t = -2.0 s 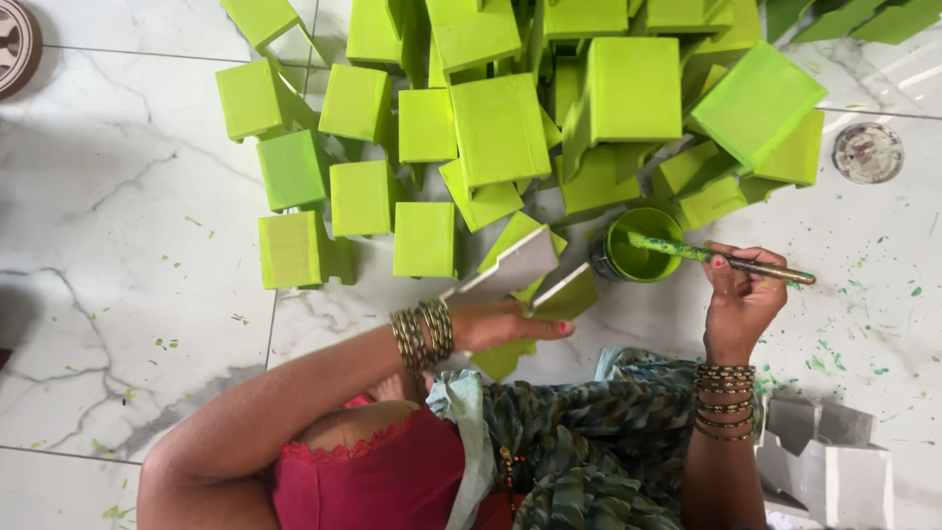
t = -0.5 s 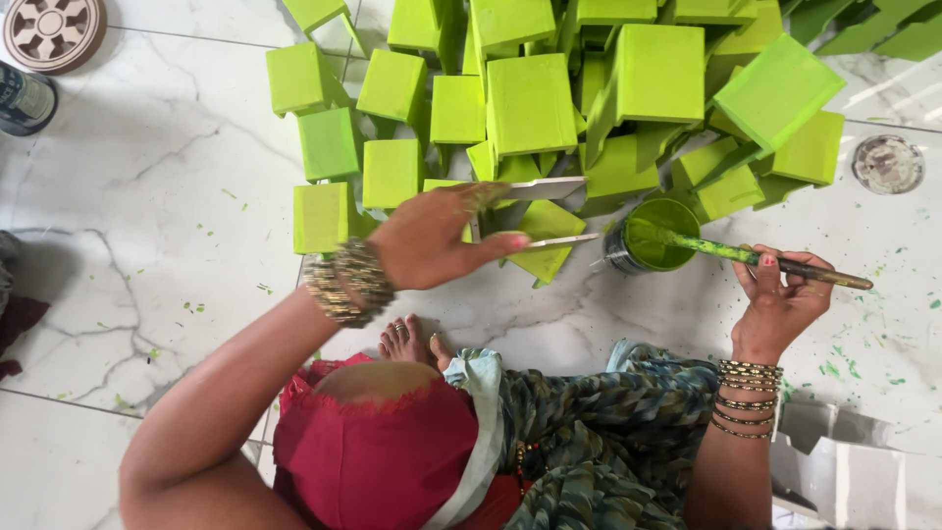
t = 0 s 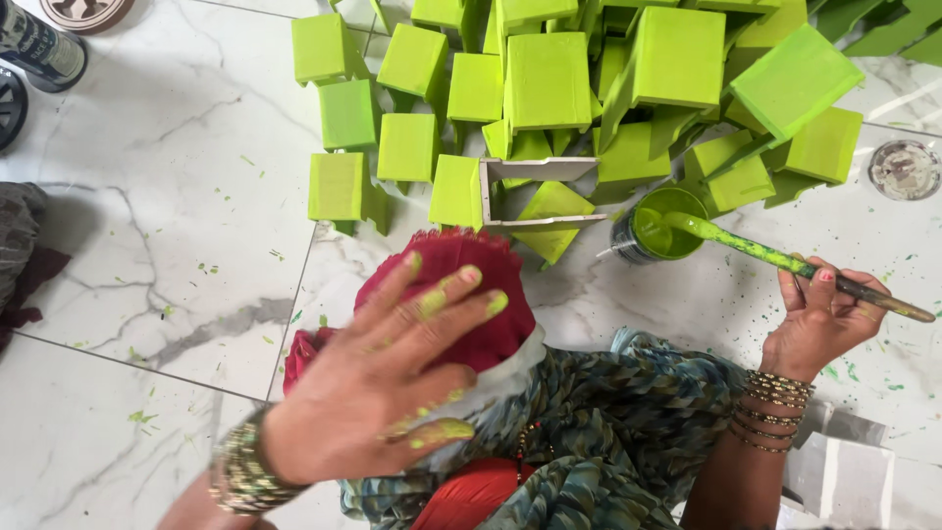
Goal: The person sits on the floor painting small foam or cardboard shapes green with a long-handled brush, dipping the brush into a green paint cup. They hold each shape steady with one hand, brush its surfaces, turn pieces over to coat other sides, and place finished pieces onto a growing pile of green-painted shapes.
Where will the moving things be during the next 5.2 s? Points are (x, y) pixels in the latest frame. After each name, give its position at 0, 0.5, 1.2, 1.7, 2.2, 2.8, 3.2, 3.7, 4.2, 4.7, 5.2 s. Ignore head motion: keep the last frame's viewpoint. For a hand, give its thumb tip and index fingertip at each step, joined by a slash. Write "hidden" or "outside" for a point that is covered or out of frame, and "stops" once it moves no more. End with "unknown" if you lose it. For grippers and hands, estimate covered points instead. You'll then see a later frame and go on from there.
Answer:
long-handled paintbrush: (795, 265) (802, 261) (819, 254) (810, 248) (808, 247) (829, 245) (782, 239) (756, 237) (766, 285) (733, 276) (717, 294)
partly painted white and green U-shaped piece: (533, 193) (533, 193) (533, 193) (533, 193) (533, 193) (525, 195) (527, 194) (536, 199) (570, 246) (575, 260) (571, 263)
left hand: (461, 427)/(458, 386) (396, 164)/(391, 164) (472, 214)/(466, 110) (494, 254)/(467, 140) (488, 253)/(465, 146) (490, 244)/(473, 154) (486, 238)/(473, 158) (495, 245)/(477, 162) (528, 284)/(521, 195) (534, 302)/(535, 213) (541, 308)/(542, 218)
right hand: (822, 268)/(847, 275) (833, 260)/(858, 267) (904, 284)/(894, 284) (874, 271)/(861, 269) (863, 270)/(852, 269) (867, 282)/(863, 274) (825, 263)/(818, 257) (801, 250)/(796, 247) (812, 311)/(859, 316) (785, 277)/(834, 243) (762, 296)/(810, 268)

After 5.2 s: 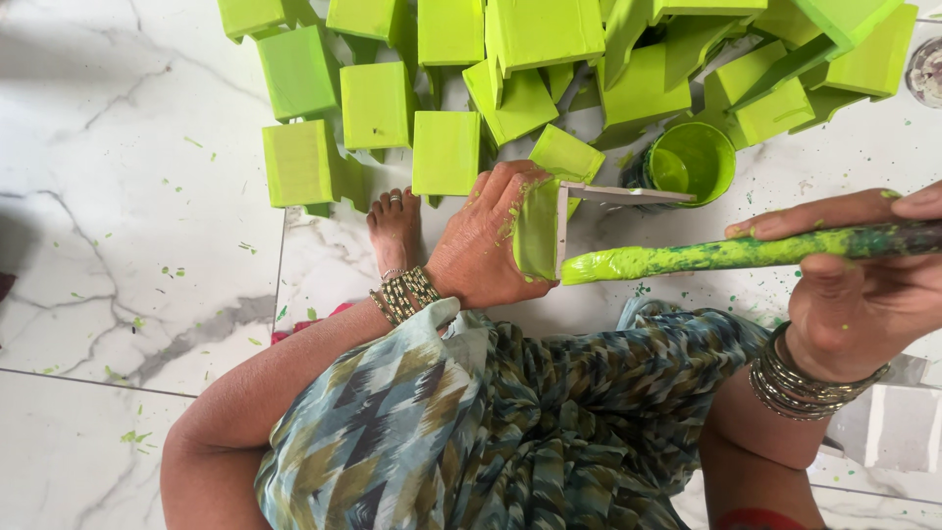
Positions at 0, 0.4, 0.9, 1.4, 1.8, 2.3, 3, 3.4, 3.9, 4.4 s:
long-handled paintbrush: (765, 250) (768, 249) (771, 249) (771, 252) (774, 223) (773, 230) (777, 232) (776, 234) (753, 296) (752, 338)
partly painted white and green U-shaped piece: (592, 233) (590, 234) (595, 239) (594, 240) (591, 239) (588, 241) (586, 241) (585, 239) (577, 222) (576, 218)
left hand: (553, 279)/(547, 177) (552, 284)/(546, 180) (553, 288)/(552, 183) (552, 289)/(552, 185) (551, 290)/(552, 186) (549, 288)/(548, 185) (547, 288)/(545, 187) (545, 287)/(543, 184) (544, 271)/(531, 170) (546, 268)/(526, 164)
right hand: (824, 249)/(883, 210) (841, 256)/(884, 199) (849, 253)/(907, 206) (841, 268)/(914, 215) (827, 249)/(905, 212) (793, 248)/(880, 230) (792, 244)/(873, 235) (801, 249)/(883, 236) (772, 304)/(843, 296) (760, 364)/(826, 324)

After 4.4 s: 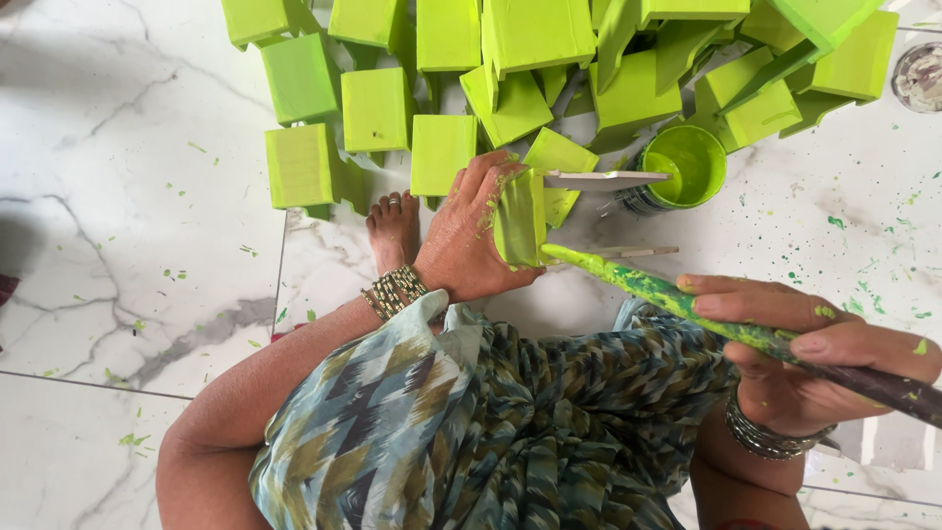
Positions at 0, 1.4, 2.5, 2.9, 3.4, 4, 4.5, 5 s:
long-handled paintbrush: (743, 330) (753, 333) (755, 334) (765, 321) (758, 324) (759, 342) (756, 359) (756, 364)
partly painted white and green U-shaped piece: (571, 216) (566, 207) (566, 181) (562, 178) (554, 179) (542, 177) stops
left hand: (542, 268)/(522, 165) (530, 261)/(508, 158) (527, 243)/(488, 141) (523, 241)/(484, 140) (523, 236)/(484, 141) (513, 234)/(477, 140) stops
right hand: (751, 355)/(814, 314) (751, 345)/(819, 327) (746, 332)/(815, 335) (763, 325)/(836, 329) (729, 316)/(794, 319) (711, 325)/(767, 328) (709, 345)/(756, 351) (716, 340)/(773, 348)

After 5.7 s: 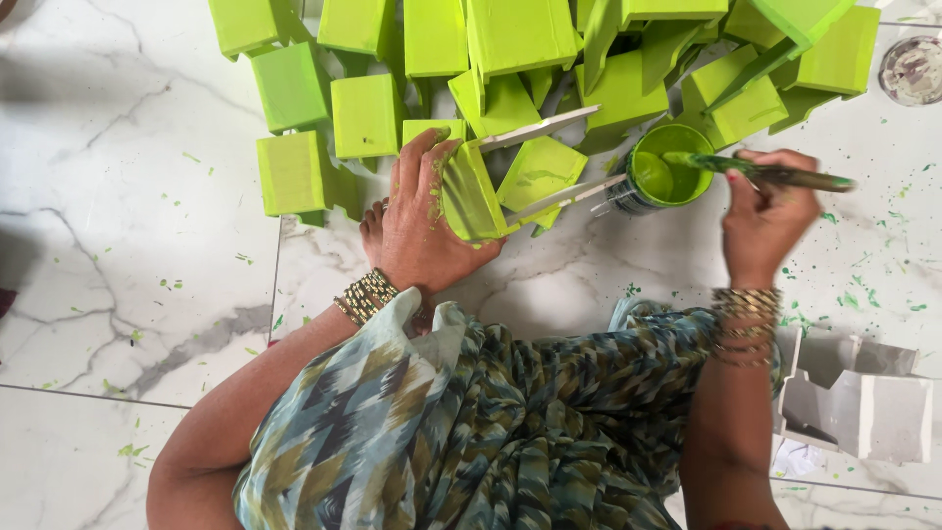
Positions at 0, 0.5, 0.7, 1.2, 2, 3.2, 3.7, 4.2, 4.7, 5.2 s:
long-handled paintbrush: (760, 171) (759, 181) (813, 204) (787, 251) (736, 326) (817, 216) (716, 168) (707, 169) (821, 195) (791, 242)
right hand: (733, 163)/(760, 160) (739, 169)/(773, 171) (799, 198)/(852, 197) (823, 266)/(925, 257) (704, 313)/(770, 319) (805, 200)/(864, 209) (702, 159)/(732, 154) (703, 171)/(712, 159) (816, 201)/(889, 188) (830, 252)/(919, 247)

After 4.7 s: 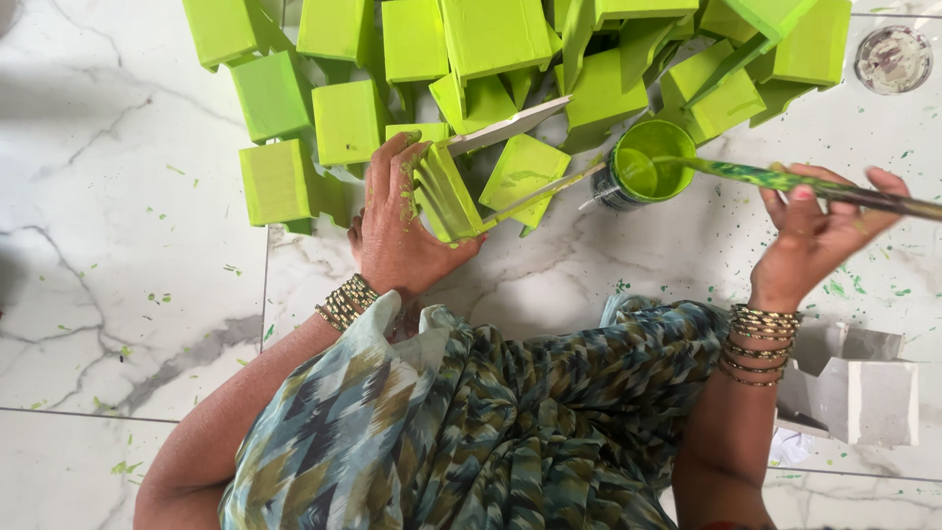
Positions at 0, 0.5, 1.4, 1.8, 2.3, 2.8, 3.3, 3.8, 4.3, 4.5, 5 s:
long-handled paintbrush: (802, 185) (773, 233) (761, 250) (775, 245) (789, 234) (812, 213) (690, 160) (694, 166) (805, 201) (808, 187) (728, 225)
partly painted white and green U-shaped piece: (499, 171) (503, 173) (504, 173) (503, 171) (505, 170) (498, 166) (493, 168) (503, 170) (511, 182) (519, 183) (529, 185)
left hand: (479, 231)/(423, 143) (482, 232)/(431, 143) (481, 235)/(429, 145) (481, 234)/(427, 145) (483, 235)/(427, 143) (480, 233)/(418, 140) (475, 233)/(414, 141) (481, 236)/(425, 144) (481, 244)/(435, 150) (484, 248)/(440, 152) (493, 251)/(454, 154)
right hand: (797, 191)/(868, 176) (811, 240)/(897, 232) (761, 253)/(844, 253) (790, 248)/(884, 249) (811, 246)/(905, 250) (792, 198)/(854, 204) (678, 151)/(705, 148) (684, 162)/(709, 154) (805, 192)/(847, 207) (853, 207)/(915, 206) (765, 243)/(862, 238)

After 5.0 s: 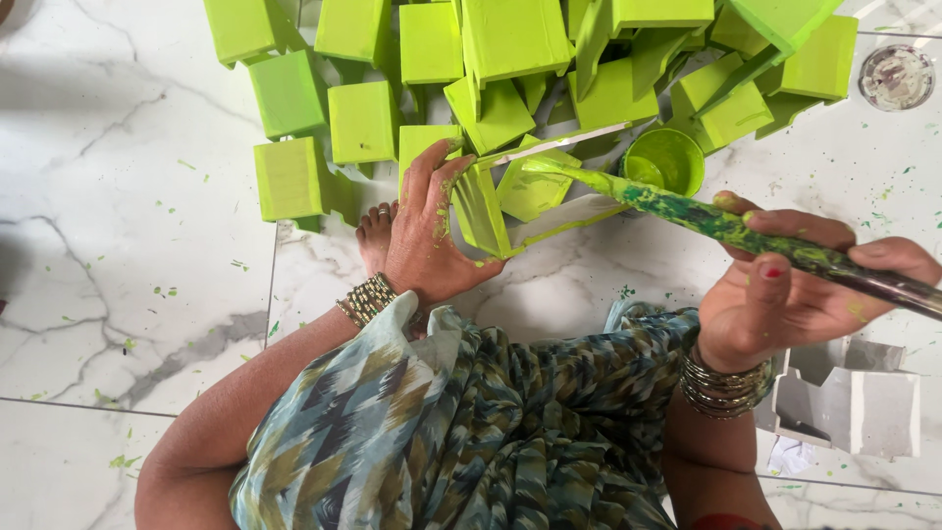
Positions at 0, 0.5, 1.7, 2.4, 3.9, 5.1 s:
long-handled paintbrush: (739, 231) (717, 225) (709, 257) (707, 252) (684, 253) (741, 218)
partly painted white and green U-shaped piece: (540, 188) (539, 192) (535, 190) (532, 186) (524, 187) (521, 191)
right hand: (776, 250)/(871, 247) (725, 235)/(804, 231) (703, 255)/(775, 258) (693, 252)/(766, 256) (667, 252)/(727, 264) (736, 214)/(799, 222)

